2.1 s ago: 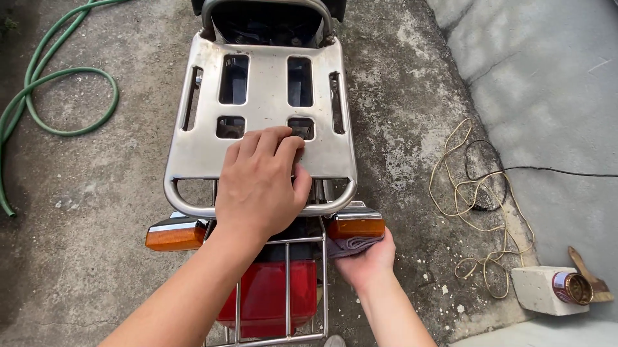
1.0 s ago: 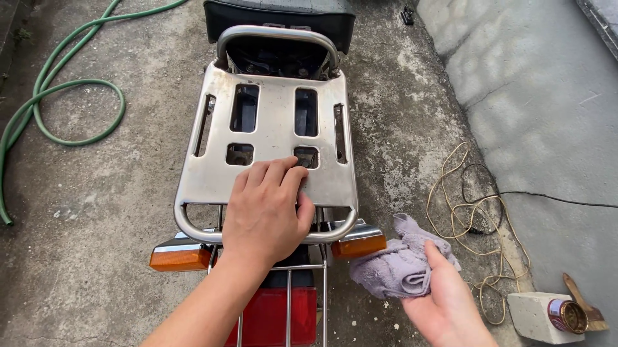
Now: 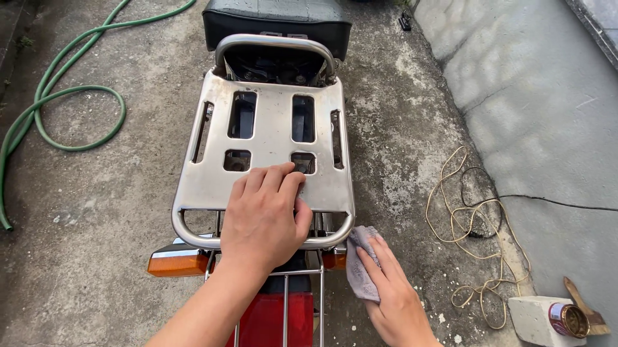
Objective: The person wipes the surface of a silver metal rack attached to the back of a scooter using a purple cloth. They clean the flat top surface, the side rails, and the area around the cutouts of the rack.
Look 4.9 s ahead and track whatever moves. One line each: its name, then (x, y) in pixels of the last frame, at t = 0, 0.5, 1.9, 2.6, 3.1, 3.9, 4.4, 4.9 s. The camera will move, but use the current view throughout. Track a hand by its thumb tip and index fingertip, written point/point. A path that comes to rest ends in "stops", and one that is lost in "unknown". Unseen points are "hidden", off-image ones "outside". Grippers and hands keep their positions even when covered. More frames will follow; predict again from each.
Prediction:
purple cloth: (362, 260) (369, 250) (421, 264) (248, 242) (179, 259) (257, 316) (273, 266) (209, 267)
left hand: (297, 200)/(300, 180) (298, 201)/(302, 178) (301, 196)/(304, 182) (227, 198)/(238, 209) outside/(130, 111) (222, 280)/(238, 248) (214, 246)/(247, 223) (125, 201)/(224, 179)
right hand: (376, 292)/(356, 244) (346, 288)/(330, 240) (440, 251)/(423, 245) (301, 252)/(259, 209) (269, 225)/(272, 166) (317, 296)/(292, 284) (345, 255)/(338, 252) (217, 261)/(194, 231)

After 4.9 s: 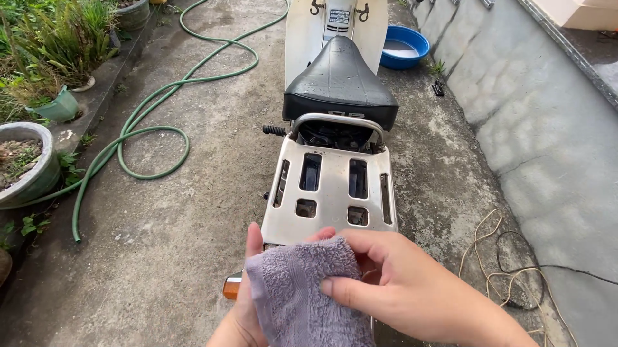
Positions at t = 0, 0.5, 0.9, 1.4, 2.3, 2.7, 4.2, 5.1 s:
purple cloth: (304, 294) (286, 209) (292, 225) (300, 251) (322, 321) (258, 335) outside outside
left hand: (246, 237)/(307, 227) (279, 235)/(296, 205) (306, 253)/(319, 216) (307, 275)/(323, 242) (336, 334)/(345, 310) outside/(251, 324) outside/(288, 340) outside
right hand: (324, 288)/(304, 265) (367, 245)/(380, 218) (367, 247)/(380, 216) (363, 251)/(357, 219) (346, 266)/(333, 234) (345, 270)/(333, 237) (338, 272)/(333, 231) (347, 271)/(331, 227)

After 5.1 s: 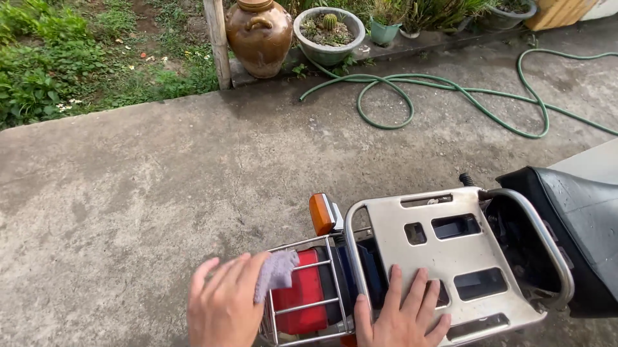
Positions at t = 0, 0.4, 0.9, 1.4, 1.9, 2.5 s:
purple cloth: (274, 272) (308, 314) (299, 275) (225, 246) (306, 273) (292, 292)
left hand: (266, 292)/(271, 257) (327, 329)/(334, 290) (294, 285)/(294, 259) (257, 253)/(242, 237) (330, 294)/(326, 254) (293, 308)/(309, 276)
right hand: (362, 299)/(397, 267) (390, 295)/(387, 247) stops

